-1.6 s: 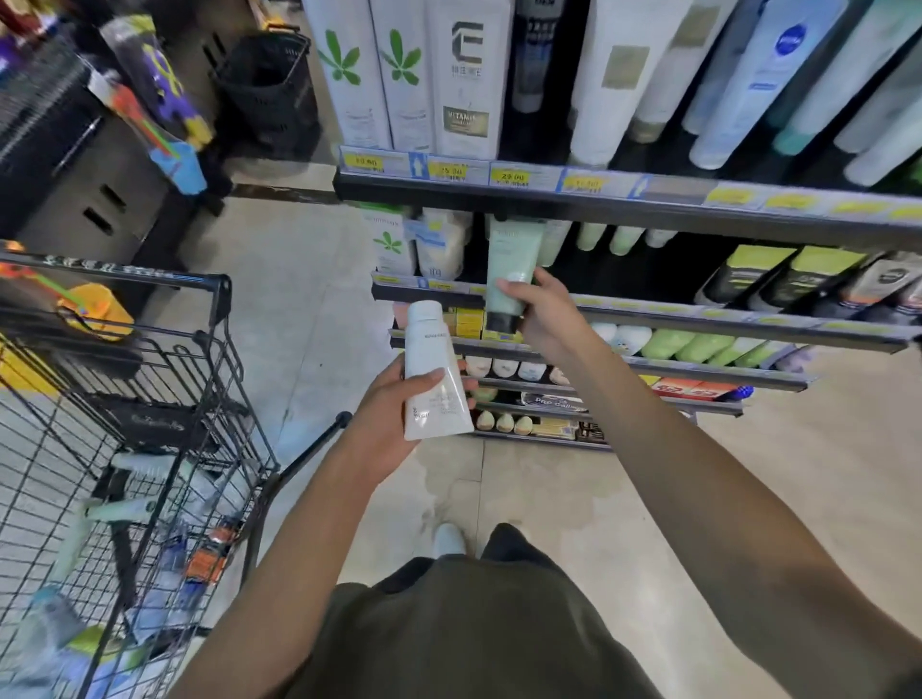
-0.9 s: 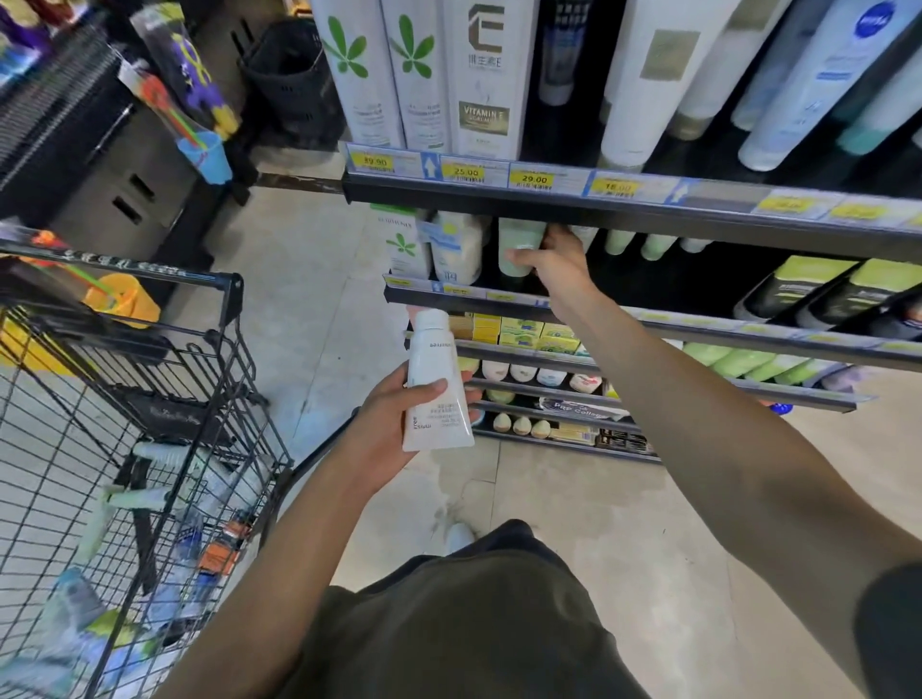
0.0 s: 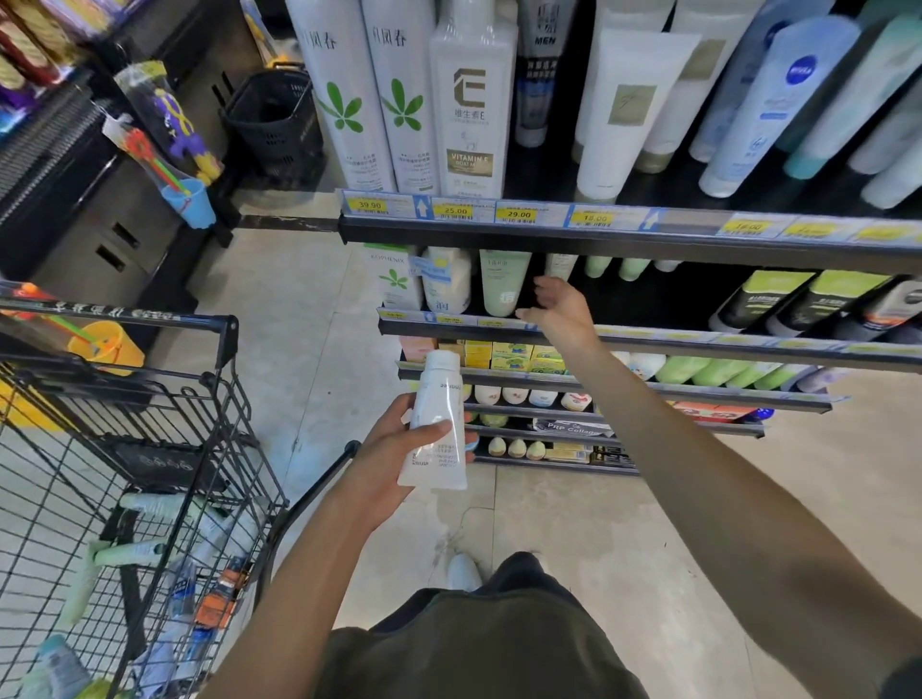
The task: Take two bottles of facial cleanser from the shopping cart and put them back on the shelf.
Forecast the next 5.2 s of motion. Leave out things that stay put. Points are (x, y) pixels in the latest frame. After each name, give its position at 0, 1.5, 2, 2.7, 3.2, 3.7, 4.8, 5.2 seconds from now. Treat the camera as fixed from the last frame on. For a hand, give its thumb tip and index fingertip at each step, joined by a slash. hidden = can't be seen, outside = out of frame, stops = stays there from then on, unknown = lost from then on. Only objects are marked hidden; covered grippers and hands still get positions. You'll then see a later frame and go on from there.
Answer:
white cleanser tube: (436, 421) (707, 374) (694, 291) (687, 270) (691, 262) (690, 259) (694, 286) (694, 286)
left hand: (452, 432)/(444, 400) (615, 377)/(601, 347) (605, 335)/(587, 310) (606, 336)/(582, 319) (605, 336)/(584, 317) (604, 336)/(584, 315) (537, 499)/(505, 476) outside
right hand: (516, 318)/(534, 288) (686, 400)/(691, 368) (663, 307)/(688, 288) (663, 291)/(695, 269) (669, 283)/(697, 270) (665, 283)/(696, 269) (595, 508)/(589, 466) (449, 675)/(427, 618)

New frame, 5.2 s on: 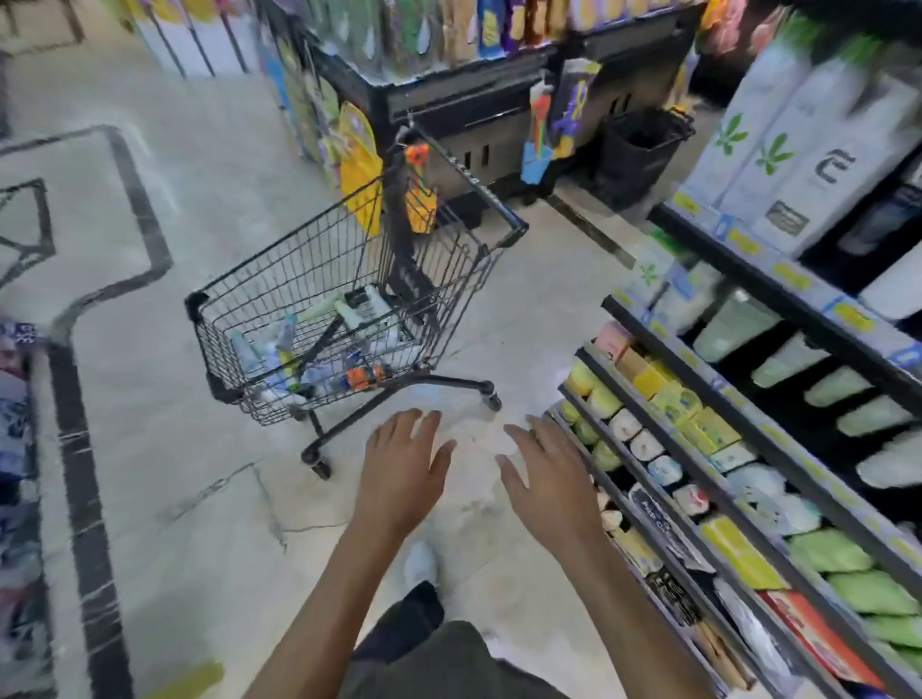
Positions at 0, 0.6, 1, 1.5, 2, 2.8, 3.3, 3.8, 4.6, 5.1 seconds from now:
silver and blue men's cleanser tube: hidden hidden (352, 352) (352, 352) (352, 352) (340, 334) (295, 257) (273, 189) (355, 223) (522, 312)
white cleanser tube with green top edge: hidden hidden (382, 340) (382, 340) (380, 337) (378, 337) (349, 249) (331, 182) (432, 251) (607, 382)
left hand: (445, 443)/(432, 420) (268, 405)/(256, 393) (282, 319)/(273, 314) (305, 290)/(292, 290) (340, 336)/(331, 342) (340, 343)/(333, 344) (298, 265)/(292, 269) (279, 195)/(274, 197) (351, 237)/(355, 223) (512, 332)/(523, 318)
right hand: (505, 456)/(510, 431) (353, 350)/(357, 333) (366, 316)/(370, 305) (347, 248)/(349, 245) (376, 326)/(379, 320) (374, 328)/(376, 325) (342, 237)/(351, 239) (310, 147)/(317, 167) (406, 231)/(420, 222) (588, 360)/(613, 341)

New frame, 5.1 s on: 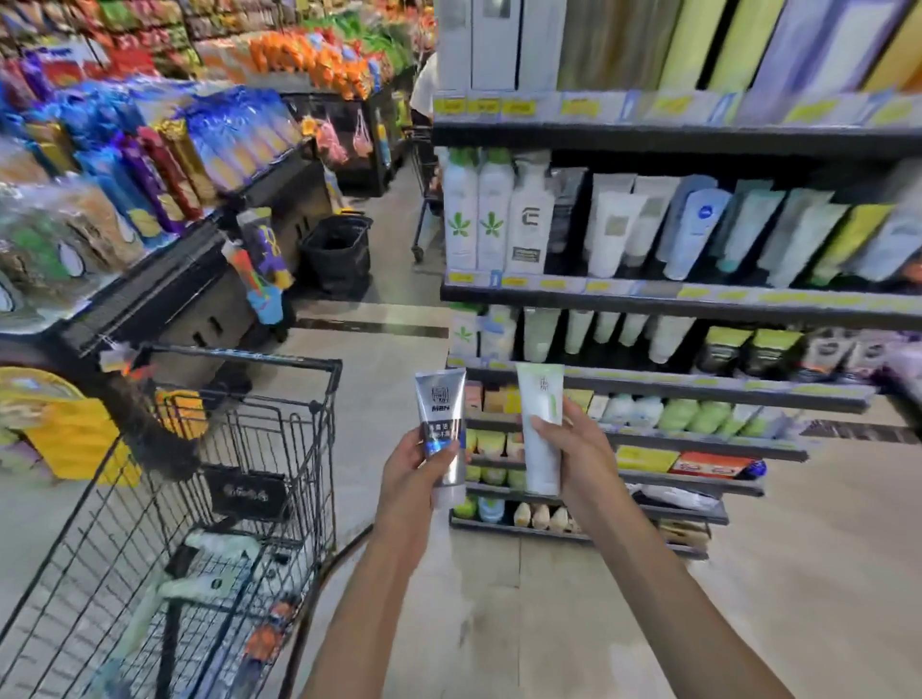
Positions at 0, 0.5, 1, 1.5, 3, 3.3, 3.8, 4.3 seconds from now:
silver and blue men's cleanser tube: (442, 429) (564, 380) (572, 267) (579, 240) (559, 226) (557, 231) (560, 227) (575, 224)
white cleanser tube with green top edge: (542, 427) (685, 410) (683, 331) (681, 281) (690, 266) (697, 272) (701, 281) (716, 295)
left hand: (455, 451)/(449, 434) (601, 403)/(578, 373) (604, 284)/(569, 243) (607, 239)/(584, 184) (567, 196)/(577, 186) (564, 193)/(576, 190) (565, 187)/(576, 189) (578, 196)/(582, 183)
right hand: (530, 424)/(531, 397) (663, 409)/(671, 380) (667, 330)/(672, 306) (664, 284)/(666, 263) (673, 268)/(675, 250) (679, 275)/(680, 256) (684, 283)/(687, 265) (697, 298)/(702, 278)

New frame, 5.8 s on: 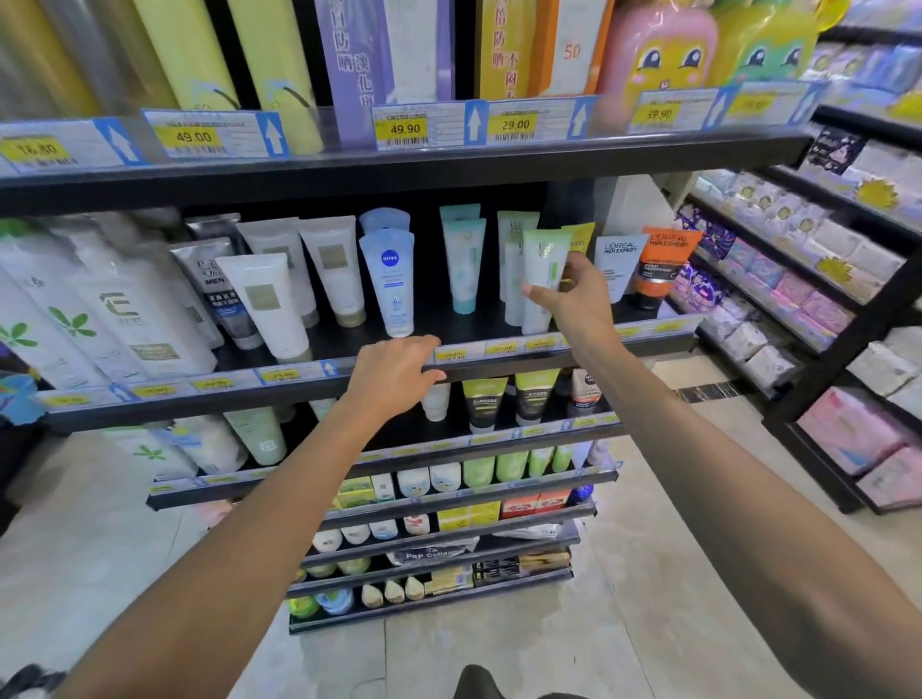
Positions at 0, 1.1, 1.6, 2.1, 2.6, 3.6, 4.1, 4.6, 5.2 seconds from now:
left hand: (444, 366)/(437, 342) (380, 465)/(360, 429) outside outside outside outside outside outside outside
right hand: (523, 285)/(544, 260) (449, 459)/(450, 430) outside outside outside outside outside outside outside

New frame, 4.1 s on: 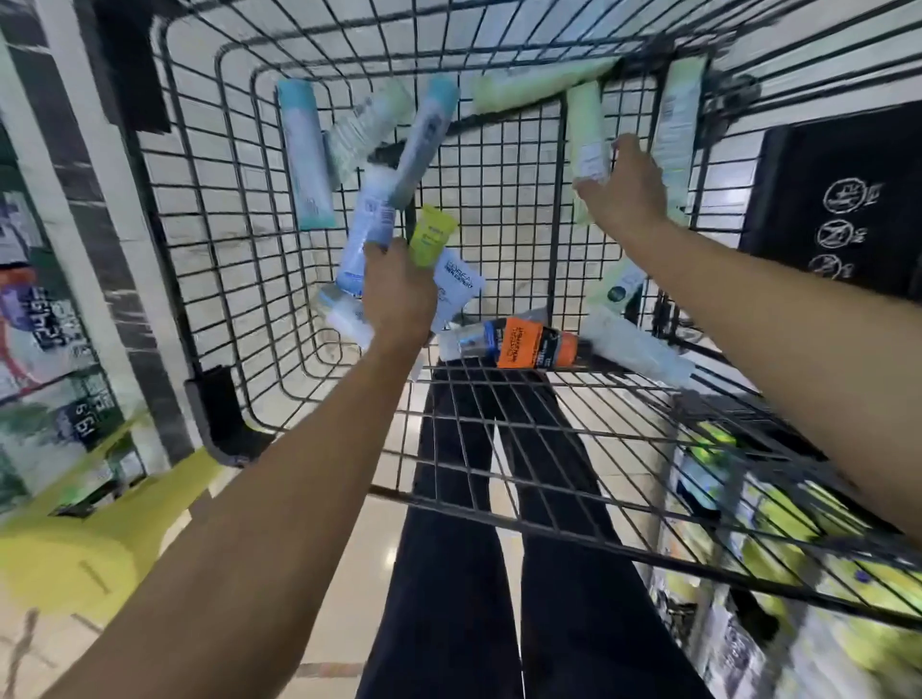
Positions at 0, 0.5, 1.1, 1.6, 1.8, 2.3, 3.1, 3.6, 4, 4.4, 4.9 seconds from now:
yellow cleanser tube with green cap: (428, 241) (435, 243) (504, 386) hidden hidden hidden outside outside outside outside outside
light green cleanser tube with round dark logo: (588, 144) (595, 184) outside hidden hidden outside outside outside outside outside outside
left hand: (416, 263)/(403, 257) (440, 271)/(424, 264) (580, 473)/(523, 387) unknown
right hand: (575, 180)/(609, 155) (587, 213)/(609, 196) outside unknown

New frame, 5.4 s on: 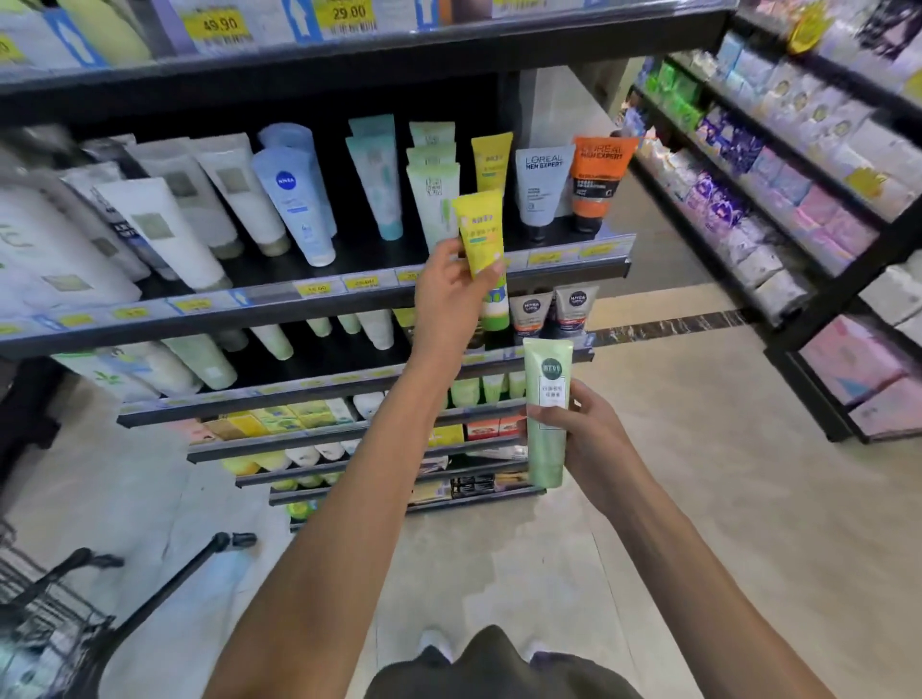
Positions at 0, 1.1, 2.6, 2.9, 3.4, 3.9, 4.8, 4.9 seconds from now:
yellow cleanser tube with green cap: (486, 257) (493, 197) (516, 211) (516, 211) hidden hidden hidden hidden
light green cleanser tube with round dark logo: (547, 411) (581, 408) (383, 415) (334, 394) (308, 346) (307, 336) (313, 327) (313, 327)
left hand: (501, 268)/(483, 251) (509, 213)/(496, 206) (295, 409)/(280, 390) (278, 398)/(261, 369) (285, 396)/(275, 380) stops
right hand: (525, 414)/(529, 384) (564, 413)/(567, 382) (367, 417)/(372, 396) (320, 394)/(325, 383) (276, 340)/(313, 320) (296, 346)/(307, 320) (305, 347)/(315, 322) (307, 351)/(316, 326)

